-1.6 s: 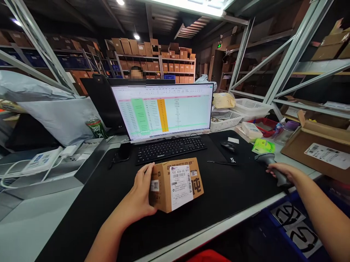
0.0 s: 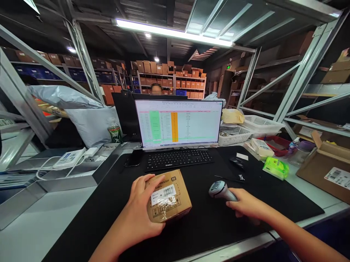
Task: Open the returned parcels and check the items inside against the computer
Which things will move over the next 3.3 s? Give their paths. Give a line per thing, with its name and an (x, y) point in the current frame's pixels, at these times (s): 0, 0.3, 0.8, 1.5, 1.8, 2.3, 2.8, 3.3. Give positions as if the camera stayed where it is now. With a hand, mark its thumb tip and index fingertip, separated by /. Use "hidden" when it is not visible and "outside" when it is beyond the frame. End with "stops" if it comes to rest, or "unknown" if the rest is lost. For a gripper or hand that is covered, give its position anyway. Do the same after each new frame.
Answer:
small brown cardboard box with labels: (169, 197) (166, 197) (166, 194) (166, 193) (166, 194) (172, 196) (175, 210) (177, 212)
grey handheld barcode scanner: (227, 195) (226, 198) (226, 198) (226, 198) (226, 198) (225, 196) (229, 215) (229, 227)
left hand: (159, 216)/(164, 178) (156, 207)/(160, 176) (156, 208)/(156, 174) (156, 208)/(156, 173) (157, 207)/(156, 173) (164, 214)/(162, 176) (175, 228)/(170, 190) (177, 231)/(174, 193)
right hand: (225, 205)/(227, 201) (226, 184)/(229, 188) (236, 165)/(234, 158) (237, 165)/(234, 160) (237, 163)/(238, 155) (229, 212)/(227, 206) (235, 247)/(224, 230) outside/(227, 253)

